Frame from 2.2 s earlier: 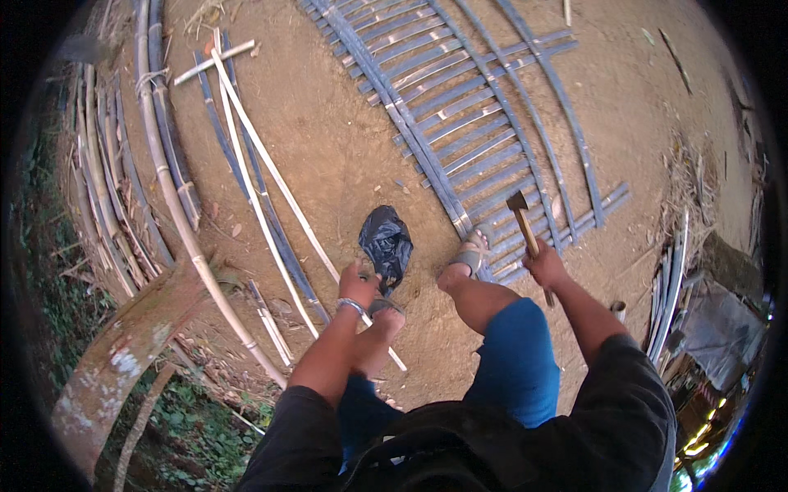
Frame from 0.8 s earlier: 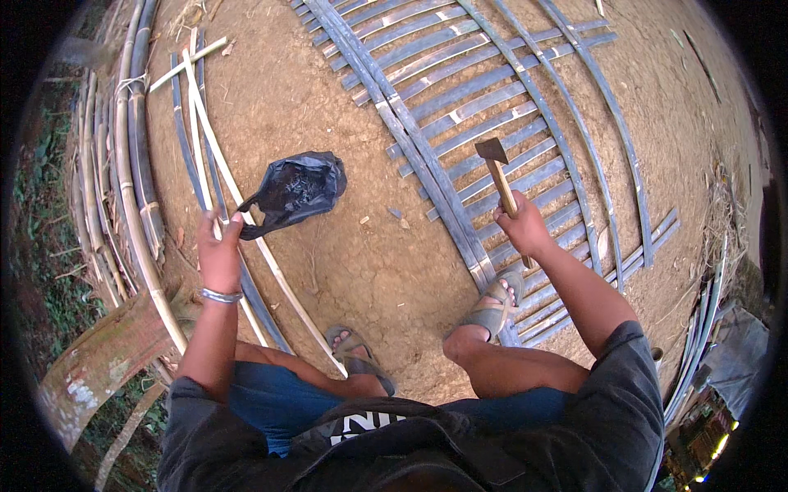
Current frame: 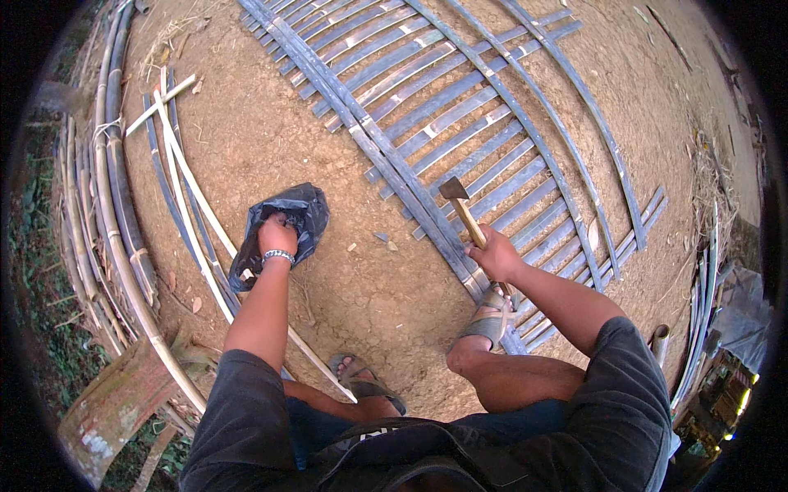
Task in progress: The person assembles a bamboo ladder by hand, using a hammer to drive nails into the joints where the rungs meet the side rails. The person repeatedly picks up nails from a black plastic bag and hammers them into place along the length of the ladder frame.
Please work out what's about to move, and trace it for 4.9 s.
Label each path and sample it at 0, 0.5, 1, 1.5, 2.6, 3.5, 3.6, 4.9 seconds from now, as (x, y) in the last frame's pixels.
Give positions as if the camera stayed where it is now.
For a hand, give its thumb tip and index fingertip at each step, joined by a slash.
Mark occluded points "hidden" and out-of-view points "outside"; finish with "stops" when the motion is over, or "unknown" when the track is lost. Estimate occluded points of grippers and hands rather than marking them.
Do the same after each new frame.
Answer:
wooden-handled hatchet: (470, 224) (467, 226) (472, 229) (453, 230) (463, 232) (448, 201) stops
small metal nail: hidden hidden hidden hidden hidden (372, 179) (373, 178) (398, 158)
left hand: (287, 222)/(284, 218) (284, 219)/(281, 225) (295, 214)/(288, 210) (286, 220)/(279, 214) (279, 221)/(283, 217) (380, 184)/(368, 175) (380, 184)/(367, 175) (396, 160)/(393, 160)
right hand: (467, 251)/(472, 240) (463, 256)/(470, 243) (460, 257)/(469, 246) (444, 261)/(450, 250) (451, 261)/(458, 252) (433, 224)/(447, 217) stops

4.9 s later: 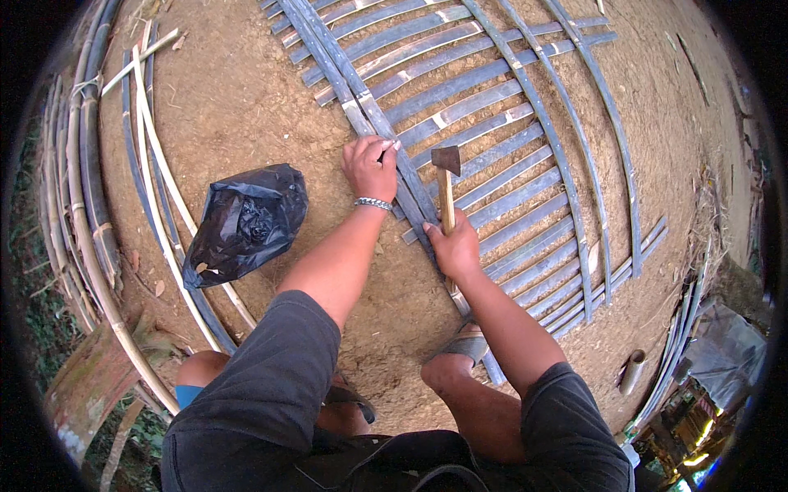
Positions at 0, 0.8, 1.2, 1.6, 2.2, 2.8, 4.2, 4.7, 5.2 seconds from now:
wooden-handled hatchet: (447, 202) (427, 171) (437, 176) (433, 175) (438, 190) (476, 167) (439, 175) (472, 199) (462, 192)
left hand: (394, 147)/(390, 146) (397, 149)/(394, 147) (398, 151)/(395, 147) (399, 150)/(394, 148) (389, 87)/(381, 58) (388, 90)/(384, 60) (388, 90)/(386, 60) (300, 131)/(295, 130) (258, 214)/(256, 202)
right hand: (429, 225)/(444, 217) (433, 208)/(439, 175) (436, 208)/(444, 176) (438, 209)/(446, 177) (443, 231)/(452, 198) (452, 212)/(458, 192) (438, 219)/(450, 194) (444, 223)/(451, 219) (437, 218)/(446, 214)

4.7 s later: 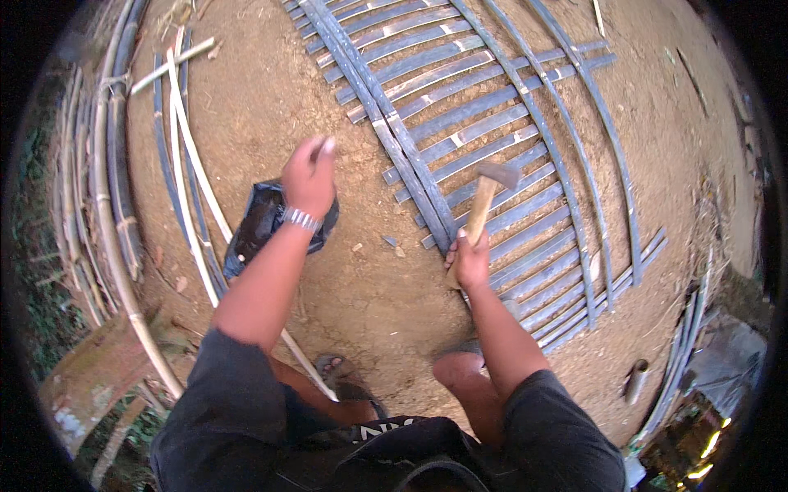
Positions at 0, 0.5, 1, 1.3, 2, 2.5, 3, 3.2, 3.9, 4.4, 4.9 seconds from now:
wooden-handled hatchet: (481, 210) (472, 204) (471, 204) (471, 204) (472, 203) (473, 204) (434, 200) (434, 197) (445, 197) (443, 195) (444, 215)
small metal nail: hidden hidden (310, 217) (363, 266) (389, 200) (401, 169) (404, 169) (405, 169) (407, 169) (406, 170) hidden
left hand: (332, 145)/(326, 144) (285, 221)/(283, 210) (311, 214)/(304, 211) (362, 265)/(362, 266) (390, 204)/(384, 201) (399, 172)/(397, 170) (401, 173)/(397, 170) (403, 174)/(400, 171) (403, 173)/(399, 171) (402, 175)/(399, 170) (407, 100)/(400, 75)
right hand: (456, 232)/(462, 229) (450, 227)/(458, 225) (449, 227)/(458, 224) (449, 227)/(459, 225) (449, 229)/(460, 225) (448, 233)/(459, 229) (438, 236)/(449, 213) (436, 233)/(446, 207) (443, 231)/(452, 205) (446, 235)/(454, 207) (448, 250)/(456, 221)

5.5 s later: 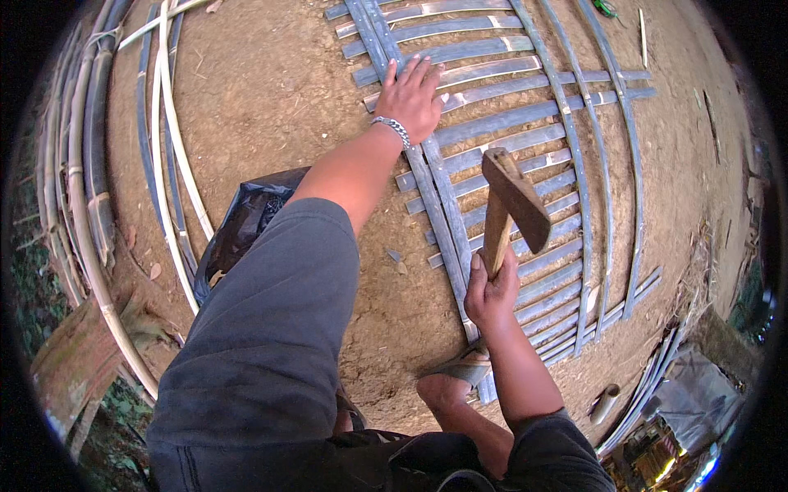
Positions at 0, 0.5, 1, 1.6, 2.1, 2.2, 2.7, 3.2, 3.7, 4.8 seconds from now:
wooden-handled hatchet: (500, 218) (491, 210) (487, 202) (481, 197) (477, 196) (478, 195) (476, 195) (476, 197) (448, 213) (447, 211)
small metal nail: hidden hidden hidden (391, 196) (402, 162) (404, 161) (416, 170) stops
left hand: (440, 95)/(438, 65) (408, 121)/(404, 101) (392, 206)/(391, 197) (389, 202)/(391, 191) (404, 165)/(403, 158) (406, 165)/(404, 158) (414, 171)/(414, 165) (414, 172)/(415, 154) stops
right hand: (476, 258)/(493, 234) (466, 230)/(471, 225) (461, 229)/(470, 220) (455, 227)/(469, 213) (452, 229)/(465, 215) (451, 229)/(465, 216) (449, 230)/(468, 215) (450, 232)/(467, 216) (447, 256)/(460, 224) (453, 255)/(464, 222)

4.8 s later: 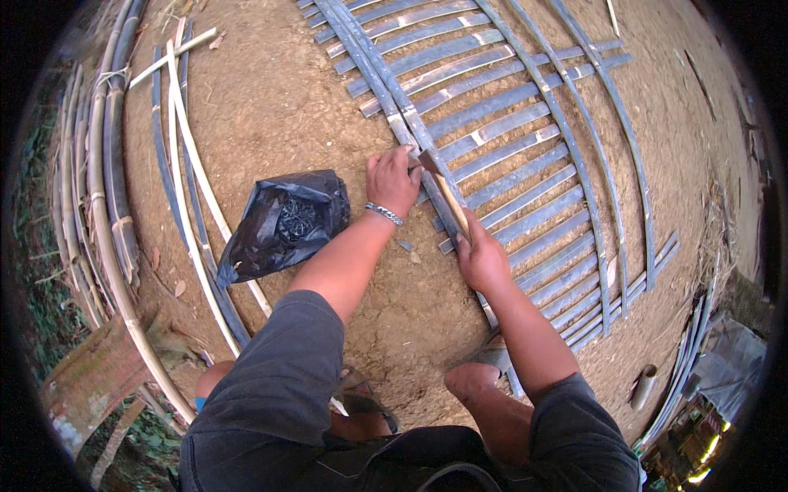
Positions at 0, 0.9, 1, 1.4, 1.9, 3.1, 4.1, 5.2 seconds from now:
wooden-handled hatchet: (448, 198) (462, 207) (463, 201) (463, 195) (470, 208) (460, 202) (448, 218) (504, 210)
left hand: (416, 170)/(410, 147) (431, 96)/(422, 64) (431, 99)/(422, 67) (433, 99)/(425, 69) (433, 99)/(425, 70) (431, 96)/(425, 71) (428, 101)/(423, 74) (417, 88)/(405, 64)
right hand: (460, 240)/(466, 207) (470, 245)/(475, 214) (469, 240)/(473, 209) (471, 236)/(474, 204) (474, 239)/(474, 211) (483, 242)/(474, 206) (479, 251)/(467, 216) (514, 256)/(518, 232)

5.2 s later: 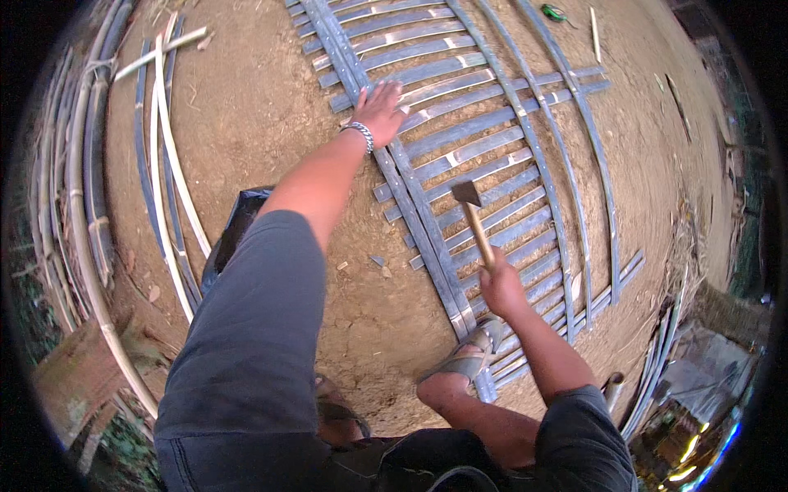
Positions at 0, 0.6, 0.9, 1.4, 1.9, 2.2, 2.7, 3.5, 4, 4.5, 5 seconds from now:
wooden-handled hatchet: (478, 229) (565, 432) (550, 389) (479, 299) (476, 236) (489, 239) (485, 251) (485, 246) (461, 246) (465, 229) (463, 221)
small metal nail: hidden hidden hidden hidden (330, 237) (451, 224) (466, 226) (418, 198) stops
left hand: (403, 107)/(394, 82) (300, 228)/(300, 214) (284, 227)/(285, 212) (278, 219)/(282, 210) (330, 240)/(322, 232) (452, 227)/(447, 219) (461, 230)/(460, 224) (420, 196)/(415, 197) stops
right hand: (485, 273)/(490, 250) (557, 461)/(563, 451) (551, 422)/(558, 409) (489, 336)/(493, 318) (458, 264)/(463, 258) (466, 250)/(471, 240) (463, 273)/(467, 261) (461, 270)/(465, 262) (448, 280)/(453, 275) (456, 264)/(460, 254) (461, 255)/(469, 240)

